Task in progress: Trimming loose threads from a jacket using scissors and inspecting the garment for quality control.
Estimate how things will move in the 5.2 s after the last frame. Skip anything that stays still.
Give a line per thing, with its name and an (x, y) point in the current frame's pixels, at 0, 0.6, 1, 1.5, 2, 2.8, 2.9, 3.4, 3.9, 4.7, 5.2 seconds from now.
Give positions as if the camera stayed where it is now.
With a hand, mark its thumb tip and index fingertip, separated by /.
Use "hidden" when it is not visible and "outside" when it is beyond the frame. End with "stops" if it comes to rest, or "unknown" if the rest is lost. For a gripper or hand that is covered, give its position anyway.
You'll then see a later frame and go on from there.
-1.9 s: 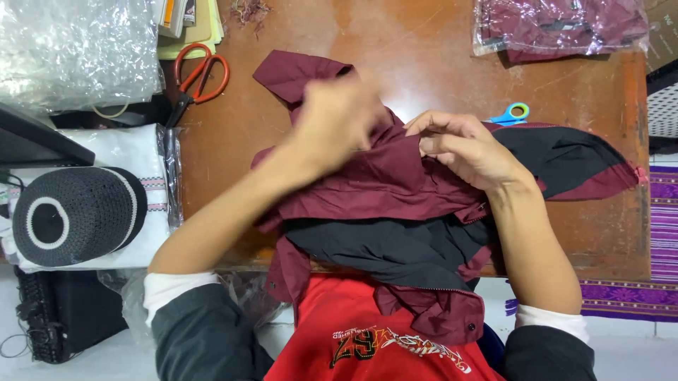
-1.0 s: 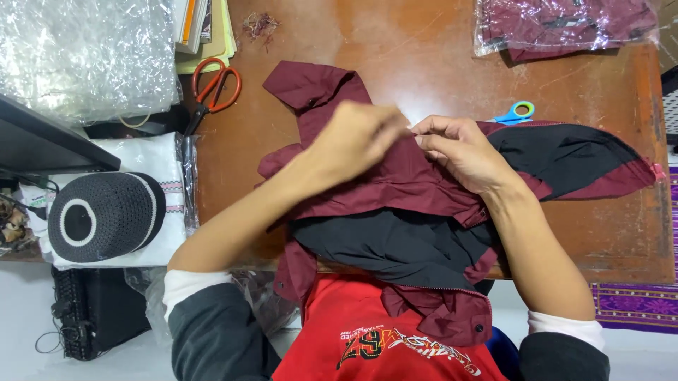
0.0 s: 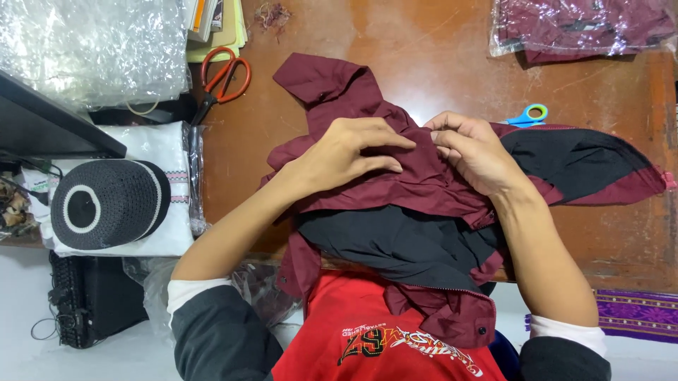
maroon jacket with black lining: (418, 197) (418, 199) (418, 202) (420, 200) (418, 201) (417, 203) (415, 204) (409, 204) (408, 203) (387, 199) (387, 199)
left hand: (401, 165)/(413, 146) (339, 70)/(347, 70) (404, 138)/(409, 103) (410, 113)/(410, 106) (346, 103)/(341, 83) (354, 183)/(342, 160) (355, 182)/(344, 163) (373, 171)/(374, 168) (277, 68)/(267, 22) (282, 158)/(274, 134) (229, 100)/(247, 101)
right hand: (431, 139)/(422, 135) (429, 138)/(424, 134) (431, 139)/(425, 135) (430, 138)/(424, 136) (431, 138)/(426, 135) (401, 151)/(410, 159) (402, 150)/(412, 158) (406, 148)/(418, 158) (399, 149)/(424, 158) (403, 145)/(416, 155) (398, 149)/(423, 159)

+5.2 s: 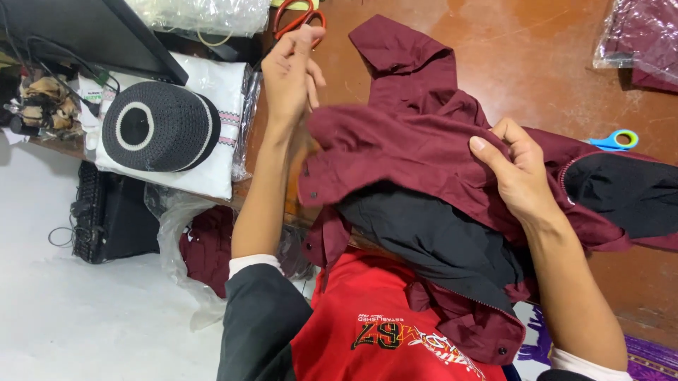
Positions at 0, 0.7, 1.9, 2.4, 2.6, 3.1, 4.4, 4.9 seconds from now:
maroon jacket with black lining: (447, 190) (447, 190) (453, 194) (463, 198) (464, 197) (458, 212) (462, 211) (483, 219)
left hand: (315, 48)/(331, 54) (333, 152)/(331, 120) outside (362, 189)/(379, 105) (340, 231)/(336, 126) (336, 222)/(352, 218) (372, 136)/(391, 137) (401, 197)/(396, 177)
right hand: (475, 141)/(500, 158) (476, 141)/(500, 158) (479, 146)/(505, 163) (477, 146)/(489, 160) (476, 139)/(488, 138) (472, 206)/(460, 193) (539, 124)/(552, 112) (546, 79)/(574, 104)

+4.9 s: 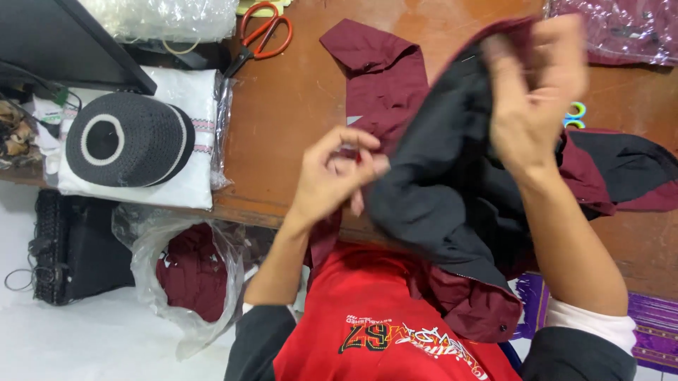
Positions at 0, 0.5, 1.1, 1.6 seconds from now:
maroon jacket with black lining: (461, 175) (476, 167) (448, 172) (470, 168)
left hand: (382, 166)/(376, 149) (399, 192)/(386, 199) (349, 197)/(329, 171) (287, 219)/(293, 235)
right hand: (499, 36)/(525, 55) (664, 4)/(676, 17) (619, 56)/(629, 61) (671, 78)/(672, 87)

